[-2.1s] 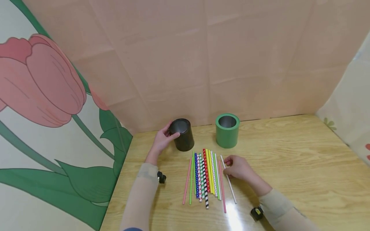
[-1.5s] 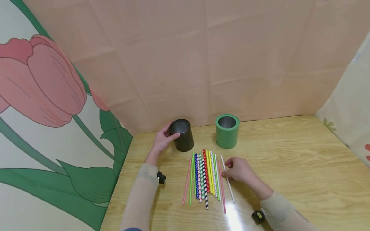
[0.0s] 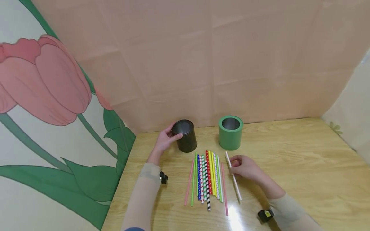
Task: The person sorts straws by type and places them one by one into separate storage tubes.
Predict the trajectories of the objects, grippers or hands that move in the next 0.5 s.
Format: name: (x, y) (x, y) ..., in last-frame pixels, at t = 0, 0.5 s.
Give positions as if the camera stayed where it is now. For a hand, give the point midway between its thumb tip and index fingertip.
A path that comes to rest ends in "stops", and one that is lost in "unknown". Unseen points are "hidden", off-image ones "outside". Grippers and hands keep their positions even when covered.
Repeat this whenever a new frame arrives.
white straw: (234, 176) (227, 164)
right hand: (237, 167) (233, 154)

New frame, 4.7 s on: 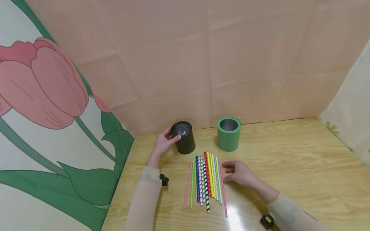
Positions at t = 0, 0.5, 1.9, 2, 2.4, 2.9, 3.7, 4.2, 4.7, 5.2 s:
pink straw: (224, 189) (224, 189) (229, 185) (229, 185) (229, 184) (230, 183) (232, 182) (233, 181) (233, 180) (233, 173)
right hand: (230, 173) (228, 174) (231, 174) (231, 174) (233, 174) (233, 174) (234, 169) (235, 167) (235, 166) (237, 160)

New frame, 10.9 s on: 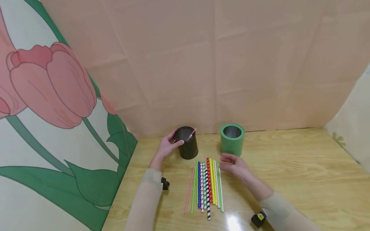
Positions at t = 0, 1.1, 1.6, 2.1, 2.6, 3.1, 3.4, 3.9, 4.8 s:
right hand: (227, 160) (230, 167) (229, 172) (227, 172) (227, 172) (226, 173) (226, 174) (229, 174) (231, 178)

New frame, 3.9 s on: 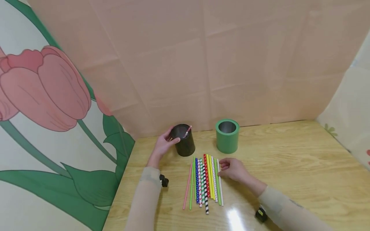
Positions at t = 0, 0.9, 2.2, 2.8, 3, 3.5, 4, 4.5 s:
white straw: (220, 182) (225, 182) (227, 180) (227, 178) (227, 176) (227, 176) (226, 176) (223, 173)
right hand: (226, 170) (228, 173) (230, 169) (231, 167) (231, 166) (232, 165) (231, 163) (229, 161)

